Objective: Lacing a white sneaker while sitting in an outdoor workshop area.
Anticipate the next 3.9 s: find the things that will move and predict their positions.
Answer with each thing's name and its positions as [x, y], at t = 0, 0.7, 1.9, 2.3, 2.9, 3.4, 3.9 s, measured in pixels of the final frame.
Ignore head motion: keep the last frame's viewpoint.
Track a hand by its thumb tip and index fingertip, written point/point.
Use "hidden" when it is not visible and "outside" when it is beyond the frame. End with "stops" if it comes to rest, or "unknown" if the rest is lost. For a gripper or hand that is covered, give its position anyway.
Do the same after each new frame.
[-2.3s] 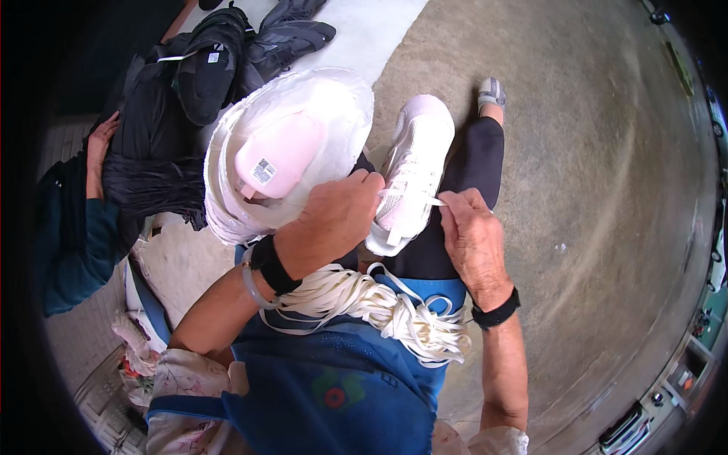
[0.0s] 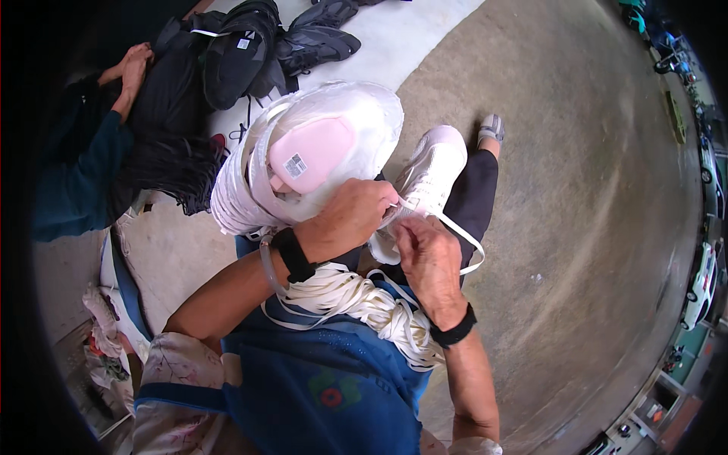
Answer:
left hand: [389, 201]/[394, 200] [395, 196]/[399, 196] [393, 192]/[390, 190] [392, 192]/[391, 189] [388, 201]/[388, 198] [388, 245]/[414, 231] [383, 239]/[393, 225]
right hand: [403, 233]/[402, 226] [409, 221]/[411, 213] [404, 213]/[407, 206] [404, 210]/[407, 206] [400, 217]/[405, 210] [434, 287]/[436, 289] [436, 254]/[434, 256]

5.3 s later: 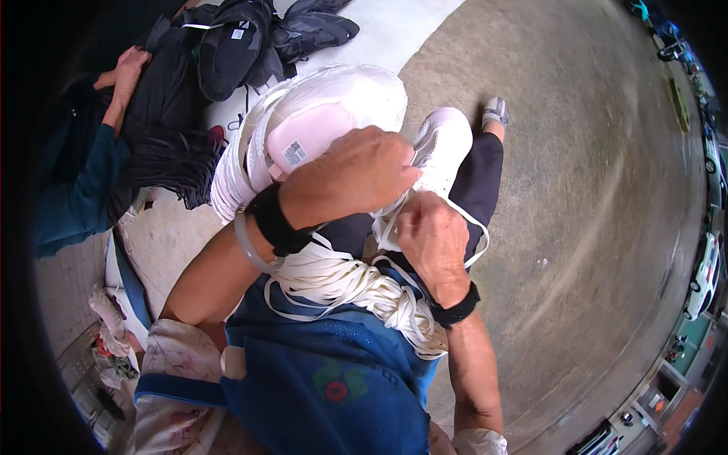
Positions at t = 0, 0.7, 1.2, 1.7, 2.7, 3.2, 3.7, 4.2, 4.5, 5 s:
white shoelace: [414, 190] [412, 189] [413, 197] [425, 209] [439, 215] [433, 199] [426, 195] [431, 196] [433, 195] [436, 199]
left hand: [413, 176]/[388, 174] [413, 149]/[389, 149] [412, 157]/[385, 160] [406, 174]/[385, 171] [411, 223]/[423, 211] [414, 235]/[413, 230] [411, 216]/[405, 212] [419, 209]/[421, 201] [421, 209]/[425, 198] [424, 207]/[422, 198]
right hand: [409, 215]/[418, 208] [396, 237]/[394, 234] [440, 238]/[440, 241] [548, 330]/[534, 328] [472, 250]/[467, 239] [447, 227]/[449, 226] [446, 219]/[445, 218] [444, 214]/[445, 217] [446, 220]/[448, 215] [446, 222]/[448, 216]

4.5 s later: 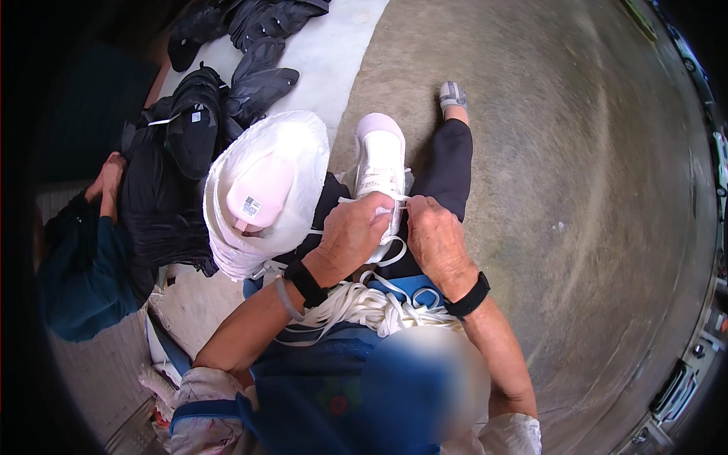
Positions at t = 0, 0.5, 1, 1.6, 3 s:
white shoelace: [394, 199] [398, 202] [395, 205] [369, 207] [368, 209]
left hand: [386, 216]/[386, 205] [389, 213]/[385, 206] [386, 217]/[377, 211] [325, 263]/[325, 266] [373, 231]/[384, 224]
right hand: [414, 219]/[415, 214] [414, 221]/[414, 214] [398, 226]/[407, 215] [404, 232]/[420, 203] [329, 265]/[337, 267]

